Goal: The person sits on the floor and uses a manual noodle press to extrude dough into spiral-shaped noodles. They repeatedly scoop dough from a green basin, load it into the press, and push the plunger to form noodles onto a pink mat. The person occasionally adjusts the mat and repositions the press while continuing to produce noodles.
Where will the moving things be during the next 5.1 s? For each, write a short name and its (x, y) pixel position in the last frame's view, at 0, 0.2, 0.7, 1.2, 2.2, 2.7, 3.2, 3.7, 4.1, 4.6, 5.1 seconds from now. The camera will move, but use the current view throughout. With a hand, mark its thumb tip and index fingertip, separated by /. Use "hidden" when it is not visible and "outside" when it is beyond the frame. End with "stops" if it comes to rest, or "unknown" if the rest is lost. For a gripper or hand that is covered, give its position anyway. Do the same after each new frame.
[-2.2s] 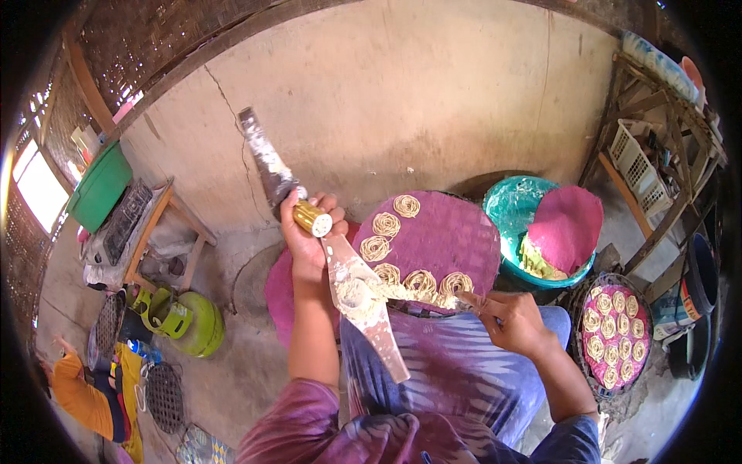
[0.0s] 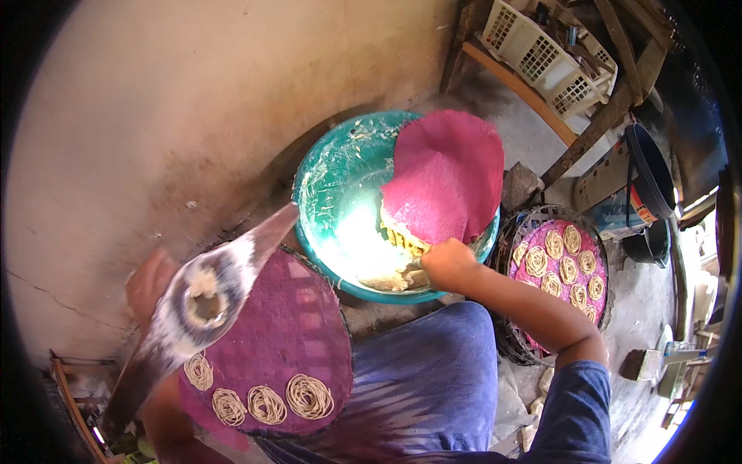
noodle press body with brass barrel: (203, 304) (237, 292) (279, 255) (352, 238) (289, 247) (278, 217) (255, 202) (56, 356) (169, 392) (246, 441) (297, 457)
wooden T-shaped plunger: hidden (137, 283) (160, 274) (183, 286) (153, 327) (176, 342) (168, 316) (188, 431) (333, 430) (318, 457) outside
dough-covered scraping knife: (412, 268) (397, 275) (417, 269) (431, 244) (458, 308) (405, 192) (335, 262) (396, 289) hidden hidden hidden
left hand: (180, 274)/(164, 280) (207, 248)/(191, 264) (274, 247)/(258, 240) (349, 245)/(327, 224) (302, 248)/(276, 234) (305, 223)/(283, 197) (271, 200)/(260, 186) (99, 367)/(81, 347) (195, 392)/(191, 376) (277, 448)/(253, 429) outside/(325, 458)
right hand: (433, 273)/(436, 269) (419, 276)/(419, 273) (454, 269)/(440, 261) (505, 252)/(472, 221) (542, 323)/(519, 294) (470, 297)/(471, 238) (391, 321)/(373, 278) (389, 306)/(383, 282) (385, 421)/(322, 434) outside/(305, 413) outside/(294, 446)

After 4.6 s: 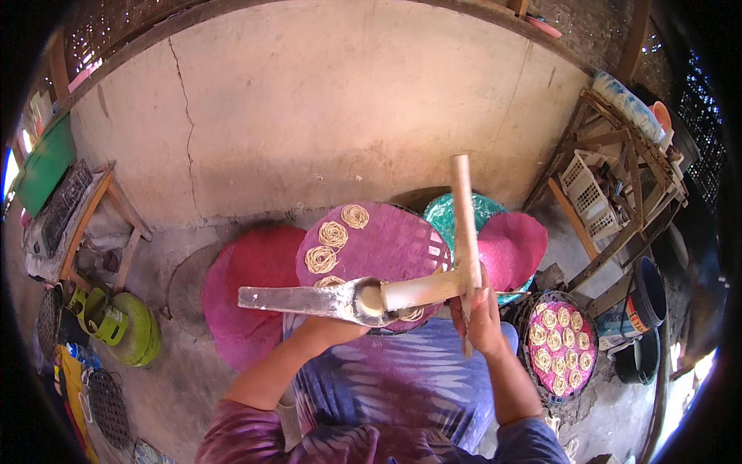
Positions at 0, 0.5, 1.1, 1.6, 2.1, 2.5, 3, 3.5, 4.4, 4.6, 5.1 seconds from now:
noodle press body with brass barrel: (359, 302) (378, 340) (390, 319) (376, 240) (370, 227) (378, 243) (381, 243) (266, 267) (247, 328) stops
wooden T-shaped plunger: (461, 278) (413, 304) (445, 283) (391, 207) (379, 197) (388, 216) (380, 215) (286, 297) (296, 354) (296, 358) (296, 360)
left hand: (382, 315)/(383, 289) (393, 367)/(403, 346) (354, 172)/(411, 177) (312, 169)/(333, 161) (293, 151)/(312, 146) (307, 169)/(326, 167) (290, 176)/(301, 171) (155, 207)/(175, 240) (212, 293)/(275, 359) stops
right hand: (473, 295)/(459, 261) (432, 348)/(430, 289) (471, 322)/(405, 351) (420, 220)/(416, 247) (411, 219)/(416, 245) (429, 231)/(422, 256) (413, 240)/(384, 252) (394, 257)/(373, 241) (381, 268)/(362, 261) (380, 268)/(362, 261) (455, 255)/(454, 262)

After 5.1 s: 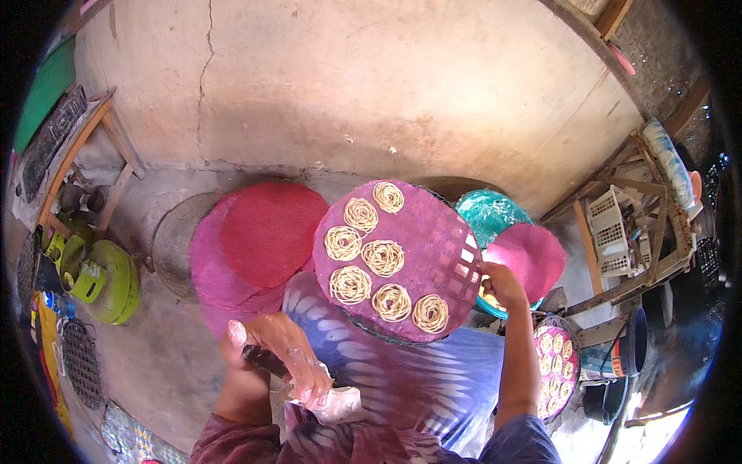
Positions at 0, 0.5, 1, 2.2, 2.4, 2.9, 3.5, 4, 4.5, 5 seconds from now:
noodle press body with brass barrel: (267, 362) (314, 367) (416, 287) (419, 289) (413, 289) (425, 271) (461, 283) (457, 299) (448, 288) (411, 249)
wooden T-shaped plunger: (332, 403) (367, 379) (440, 257) (430, 263) (422, 260) (441, 245) (473, 259) (471, 276) (457, 261) (421, 226)
left hand: (212, 313)/(296, 393) (215, 220)/(290, 318) (340, 166)/(373, 168) (330, 184)/(344, 194) (324, 187)/(328, 195) (330, 154)/(367, 166) (386, 168)/(409, 180) (388, 187)/(404, 202) (357, 169)/(372, 184) (335, 146)/(359, 152)
right hand: (482, 263)/(478, 268) (424, 400)/(397, 365) (486, 274)/(454, 303) (473, 270)/(426, 291) (459, 275)/(416, 288) (500, 273)/(463, 296) (517, 286)/(498, 316) (525, 284)/(480, 309) (460, 299)/(447, 287) (453, 241)/(443, 268)

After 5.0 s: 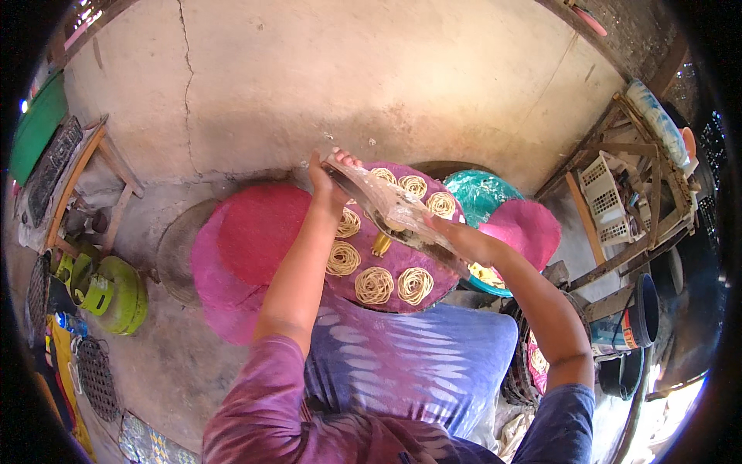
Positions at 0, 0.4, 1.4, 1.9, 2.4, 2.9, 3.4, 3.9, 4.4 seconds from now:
noodle press body with brass barrel: (390, 230) (386, 221) (394, 226) (425, 229) (418, 236) (433, 243) (389, 282) (302, 348) (239, 284)
wooden T-shaped plunger: (397, 206) (390, 191) (390, 199) (431, 206) (426, 208) (436, 221) (392, 230) (323, 375) (363, 348)
left hand: (310, 142)/(331, 144) (300, 137)/(318, 141) (290, 138)/(296, 150) (349, 148)/(368, 154) (346, 140)/(363, 151) (356, 154)/(363, 167) (259, 127)/(270, 159) (178, 258)/(225, 322) (372, 369)/(383, 331)
right hand: (428, 216)/(425, 246) (427, 205)/(435, 236) (402, 227)/(398, 214) (461, 213)/(470, 256) (464, 226)/(465, 260) (486, 214)/(441, 234) (448, 240)/(444, 217) (426, 302)/(414, 299) (420, 376)/(415, 328)

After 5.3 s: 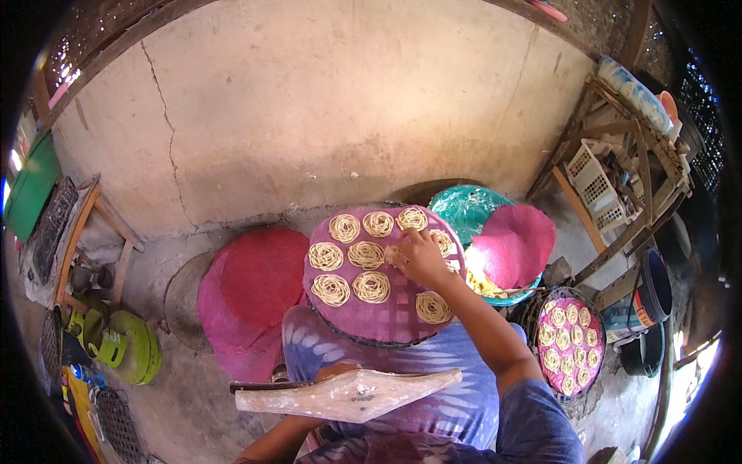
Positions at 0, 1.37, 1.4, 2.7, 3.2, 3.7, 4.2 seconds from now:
noodle press body with brass barrel: (249, 386) (427, 409) (425, 408) (413, 381) (341, 284) (142, 249) (207, 322)
wooden T-shaped plunger: (354, 394) (393, 391) (392, 387) (502, 318) (452, 263) (252, 258) (284, 357)
left hand: (358, 386)/(358, 367) (414, 371)/(434, 359) (413, 377)/(432, 364) (411, 387)/(413, 369) (352, 280)/(353, 253) (165, 240)/(167, 232) (209, 320)/(208, 312)
right hand: (400, 260)/(398, 248) (454, 356)/(431, 335) (460, 364)/(436, 334) (528, 247)/(540, 229) (511, 254)/(498, 246) (504, 284)/(504, 283) (496, 290)/(497, 288)

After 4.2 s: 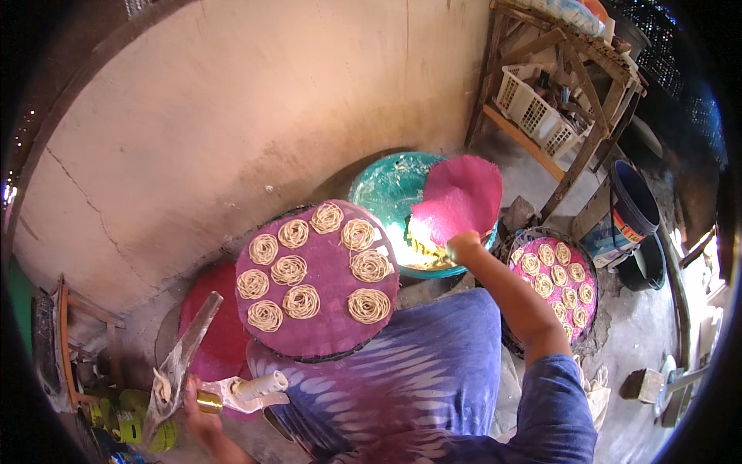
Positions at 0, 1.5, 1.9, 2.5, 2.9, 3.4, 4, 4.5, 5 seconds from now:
noodle press body with brass barrel: (172, 380) (188, 307) (183, 312) (187, 311) (277, 256) (300, 237) (199, 310) (211, 330) (192, 335)
wooden T-shaped plunger: (248, 392) hidden hidden hidden hidden hidden (181, 389) (169, 387) (175, 384)
dough-covered scraping knife: (443, 255) (436, 267) (436, 263) (432, 259) (456, 224) (409, 242) (276, 325) (233, 353) (237, 333)
left hand: (171, 379)/(171, 371) (188, 300)/(169, 280) (190, 302)/(171, 286) (197, 302)/(178, 289) (285, 261)/(266, 244) (323, 245)/(303, 224) (227, 307)/(205, 290) (218, 331)/(201, 325) (215, 331)/(196, 320)
right hand: (452, 255)/(455, 252) (449, 261)/(450, 263) (445, 255)/(447, 257) (445, 260)/(446, 261) (494, 235)/(489, 229) (479, 249)/(456, 228) (364, 330)/(319, 309) (332, 361)/(277, 339) (324, 353)/(270, 327)

